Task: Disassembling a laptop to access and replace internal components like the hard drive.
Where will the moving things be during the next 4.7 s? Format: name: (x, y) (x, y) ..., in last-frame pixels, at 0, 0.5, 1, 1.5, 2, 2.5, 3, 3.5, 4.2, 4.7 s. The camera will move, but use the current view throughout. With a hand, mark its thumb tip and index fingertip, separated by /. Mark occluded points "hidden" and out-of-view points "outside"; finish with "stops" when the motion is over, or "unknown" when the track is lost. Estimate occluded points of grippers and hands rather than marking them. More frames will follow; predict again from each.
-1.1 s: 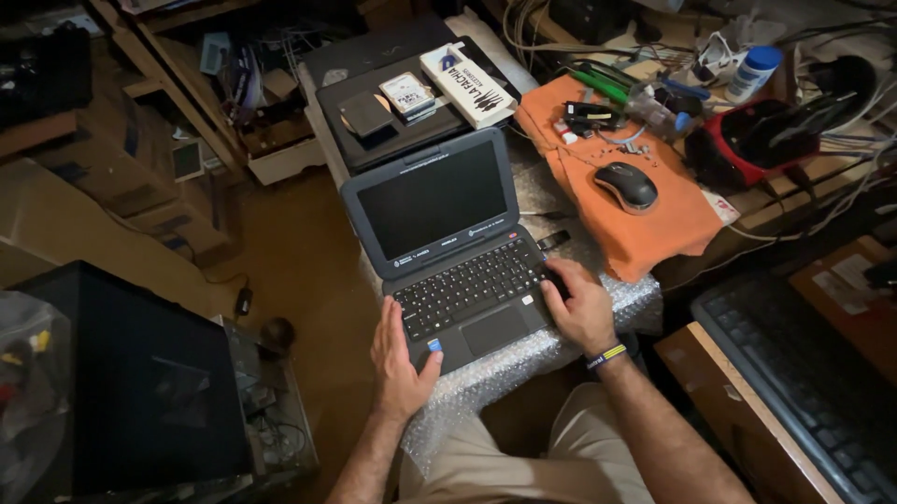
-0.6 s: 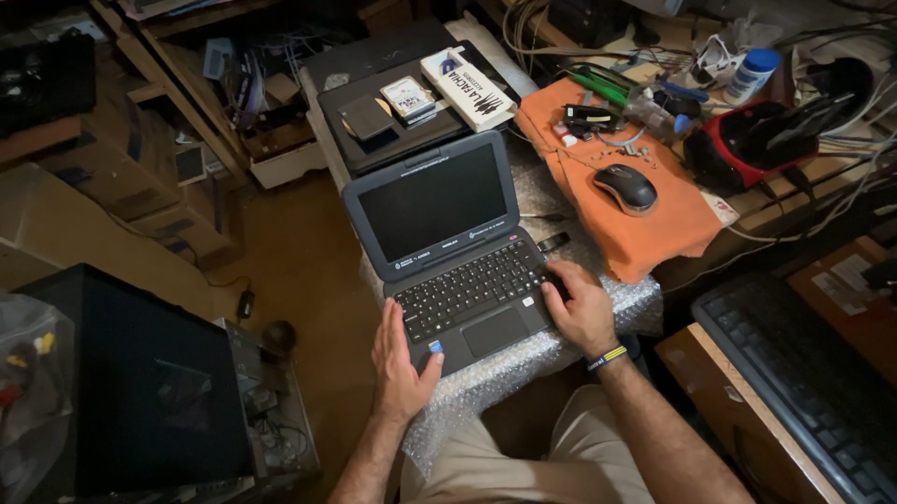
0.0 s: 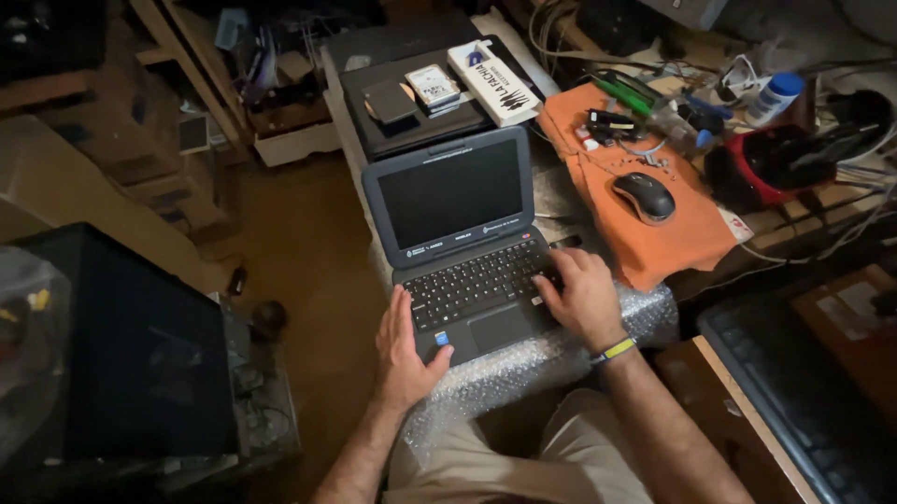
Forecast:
right hand: (534, 279)/(546, 252) (488, 286)/(508, 245) (489, 288)/(503, 250) stops

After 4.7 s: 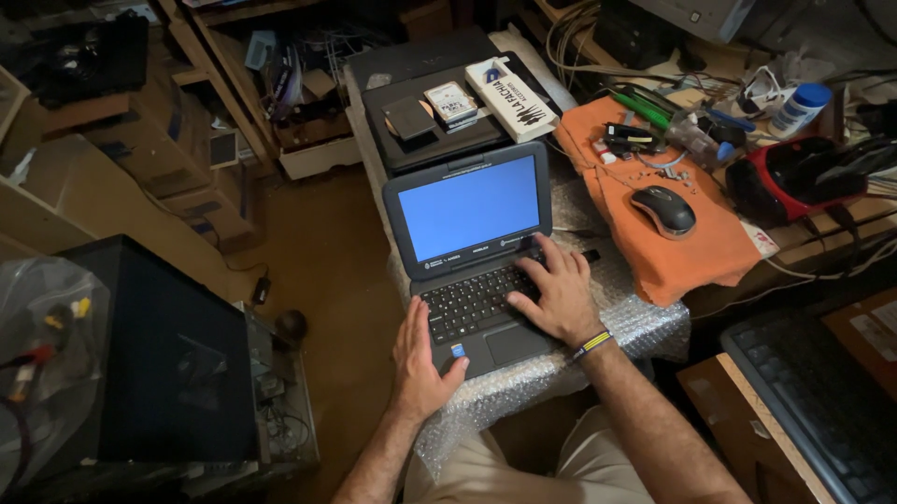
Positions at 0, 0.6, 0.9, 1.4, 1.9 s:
left hand: (464, 358)/(424, 304) (466, 361)/(423, 303) (469, 363)/(425, 303) (480, 382)/(426, 303) (479, 381)/(427, 303)
right hand: (509, 295)/(518, 263) (593, 268)/(590, 252) (556, 332)/(568, 297) stops

